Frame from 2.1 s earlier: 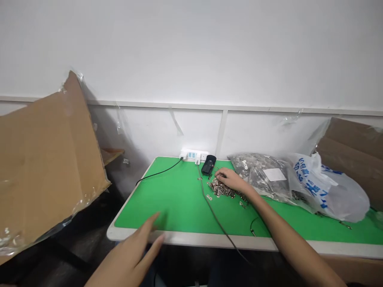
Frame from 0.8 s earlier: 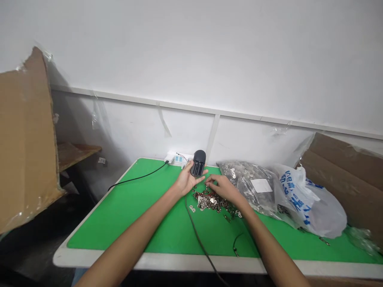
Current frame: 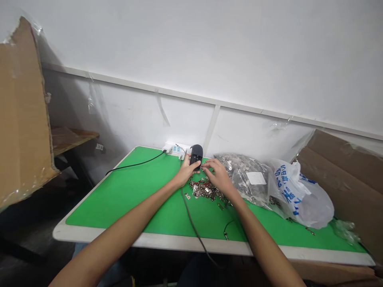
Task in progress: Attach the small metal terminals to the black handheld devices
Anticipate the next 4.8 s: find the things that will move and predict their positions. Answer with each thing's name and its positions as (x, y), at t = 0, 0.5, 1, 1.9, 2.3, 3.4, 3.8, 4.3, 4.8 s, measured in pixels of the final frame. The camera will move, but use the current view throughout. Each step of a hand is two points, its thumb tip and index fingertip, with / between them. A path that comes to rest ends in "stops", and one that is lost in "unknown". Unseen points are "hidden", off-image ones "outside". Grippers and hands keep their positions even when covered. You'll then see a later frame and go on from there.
black plastic handheld device: (196, 157) (195, 156) (195, 155) (198, 158) (197, 158) (197, 153) (199, 153) stops
left hand: (202, 161)/(196, 156) (205, 164)/(196, 154) (205, 164)/(197, 155) (205, 168)/(199, 158) (196, 158)/(198, 155) (193, 155)/(203, 158) (196, 157)/(205, 159) unknown
right hand: (205, 168)/(202, 167) (203, 167)/(206, 160) (203, 168)/(205, 162) (207, 164)/(209, 163) (206, 165)/(207, 164) (197, 167)/(200, 168) stops

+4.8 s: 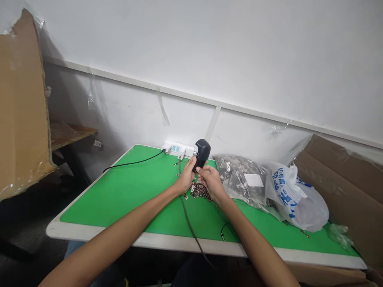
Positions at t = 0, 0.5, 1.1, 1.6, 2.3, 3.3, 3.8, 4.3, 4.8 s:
black plastic handheld device: (202, 153) (200, 154) (199, 160) (200, 163) (202, 163) (196, 157) (189, 186) (187, 188) (186, 189)
left hand: (197, 157)/(205, 158) (203, 159)/(203, 159) (205, 164)/(200, 167) (202, 166)/(199, 169) (202, 163)/(199, 169) (187, 143)/(191, 148) (202, 169)/(201, 175) (203, 169)/(201, 177) (202, 173)/(198, 178)
right hand: (196, 167)/(202, 170) (202, 164)/(204, 168) (204, 165)/(206, 164) (200, 175)/(197, 171) (202, 175)/(199, 179) (218, 166)/(221, 160) (198, 181)/(195, 173) (198, 179)/(197, 173) (198, 181)/(196, 179)

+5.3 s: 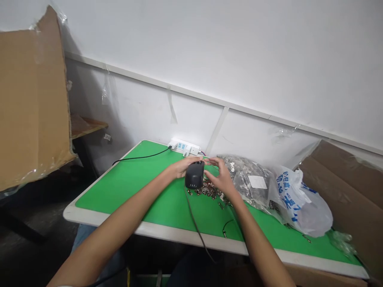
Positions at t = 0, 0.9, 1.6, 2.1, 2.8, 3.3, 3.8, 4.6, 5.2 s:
black plastic handheld device: (194, 175) (199, 151) (196, 150) (199, 153) (199, 152) (199, 152) (199, 155) (208, 164) (209, 165)
metal terminal with red wire: hidden hidden hidden hidden hidden hidden (216, 154) (212, 160) (211, 162)
left hand: (205, 160)/(204, 163) (195, 155)/(195, 149) (202, 159)/(199, 153) (205, 160)/(201, 156) (208, 157)/(201, 157) (207, 155)/(201, 159) (198, 151)/(208, 161) (205, 159)/(212, 170) (208, 160)/(215, 171)
right hand: (205, 170)/(208, 161) (210, 176)/(208, 178) (213, 170)/(211, 171) (212, 175)/(208, 173) (207, 175)/(200, 175) (204, 178)/(203, 180) (223, 159)/(220, 156) (214, 163)/(215, 162) (212, 164)/(213, 164)

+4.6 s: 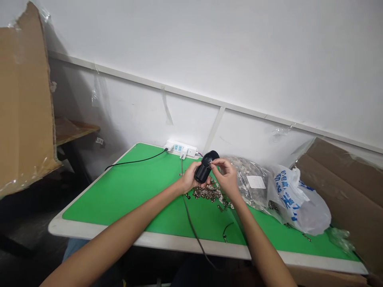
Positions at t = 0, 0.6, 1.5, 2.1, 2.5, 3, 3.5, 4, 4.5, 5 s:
left hand: (203, 161)/(210, 172) (206, 162)/(214, 173) (205, 162)/(208, 177) (206, 159)/(211, 167) (202, 160)/(204, 164) (204, 162)/(204, 166) stops
right hand: (213, 164)/(214, 163) (211, 166)/(211, 166) (210, 167)/(209, 168) (209, 166)/(211, 163) (199, 183)/(203, 169) (201, 183)/(200, 172) stops

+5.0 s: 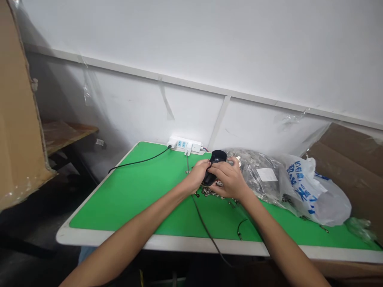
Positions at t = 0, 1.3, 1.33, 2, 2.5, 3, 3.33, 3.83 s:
black plastic handheld device: (214, 166) (229, 167) (228, 167) (228, 171) (223, 167) (218, 164) (215, 158) (198, 159)
metal terminal with red wire: hidden hidden hidden hidden hidden (222, 161) (219, 153) hidden
left hand: (213, 163)/(214, 164) (226, 175)/(227, 161) (226, 176)/(226, 161) (226, 177)/(225, 168) (229, 175)/(223, 167) (224, 165)/(219, 162) (220, 160)/(218, 158) (194, 146)/(205, 151)
right hand: (208, 182)/(207, 173) (234, 152)/(211, 167) (233, 153)/(211, 168) (234, 155)/(223, 176) (230, 155)/(216, 173) (225, 153)/(208, 170) (224, 153)/(211, 166) (213, 164)/(213, 168)

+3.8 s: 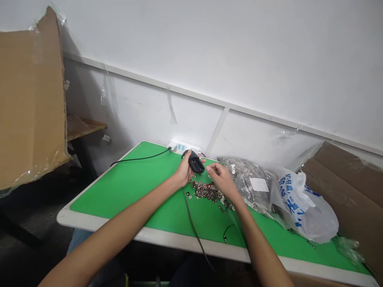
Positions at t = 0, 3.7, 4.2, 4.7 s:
black plastic handheld device: (194, 162) (296, 285) (200, 159) (210, 171)
right hand: (207, 167)/(207, 172) (308, 273)/(281, 237) (204, 154)/(199, 152) (208, 161)/(204, 162)

